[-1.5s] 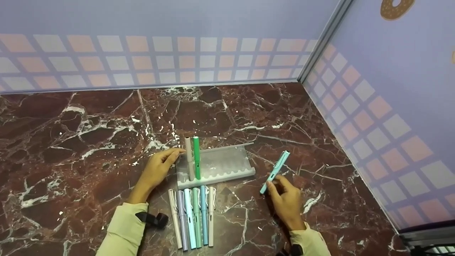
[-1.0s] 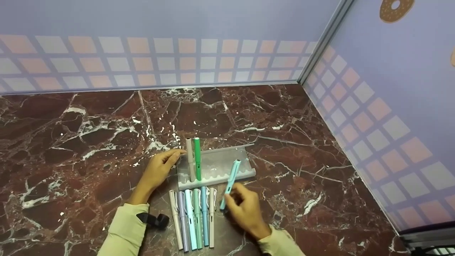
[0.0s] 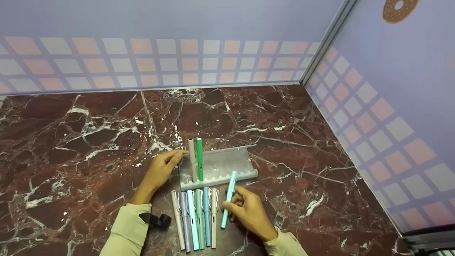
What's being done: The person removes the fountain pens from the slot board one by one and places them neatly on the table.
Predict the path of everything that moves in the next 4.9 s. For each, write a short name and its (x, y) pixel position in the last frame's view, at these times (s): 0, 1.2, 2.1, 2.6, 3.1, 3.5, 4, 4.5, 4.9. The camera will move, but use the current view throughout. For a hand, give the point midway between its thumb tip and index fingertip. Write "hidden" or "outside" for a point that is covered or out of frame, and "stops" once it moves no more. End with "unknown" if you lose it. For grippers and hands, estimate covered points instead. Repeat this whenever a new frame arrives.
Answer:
light blue fountain pen: (229, 199) (220, 219) (222, 220) (227, 219) (221, 220) stops
right hand: (221, 196) (218, 213) (221, 206) (227, 201) (223, 208) (226, 195) (210, 172) (198, 170) (200, 170)

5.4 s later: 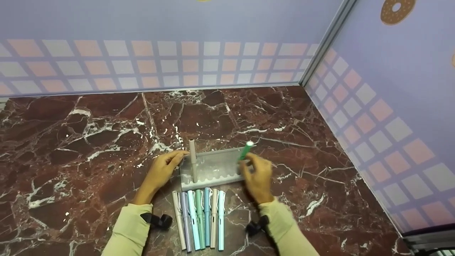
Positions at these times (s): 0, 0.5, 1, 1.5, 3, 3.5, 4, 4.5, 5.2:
bright green fountain pen: (244, 156) (281, 148) (273, 167) (264, 186) (226, 211) (226, 220) stops
beige fountain pen: (193, 161) (193, 161) (193, 161) (193, 161) (193, 161) (193, 161) (193, 161) (193, 161) (204, 159)
right hand: (237, 157) (275, 152) (265, 174) (257, 195) (227, 222) (223, 208) (201, 179) (191, 181) (195, 175)

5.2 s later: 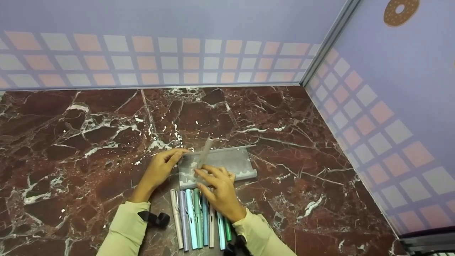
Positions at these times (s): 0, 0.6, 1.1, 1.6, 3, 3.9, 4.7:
beige fountain pen: (203, 157) (233, 145) (276, 142) (284, 144) (260, 173) (236, 198) (235, 206)
right hand: (193, 174) (223, 160) (263, 155) (273, 158) (252, 191) (231, 219) (230, 224)

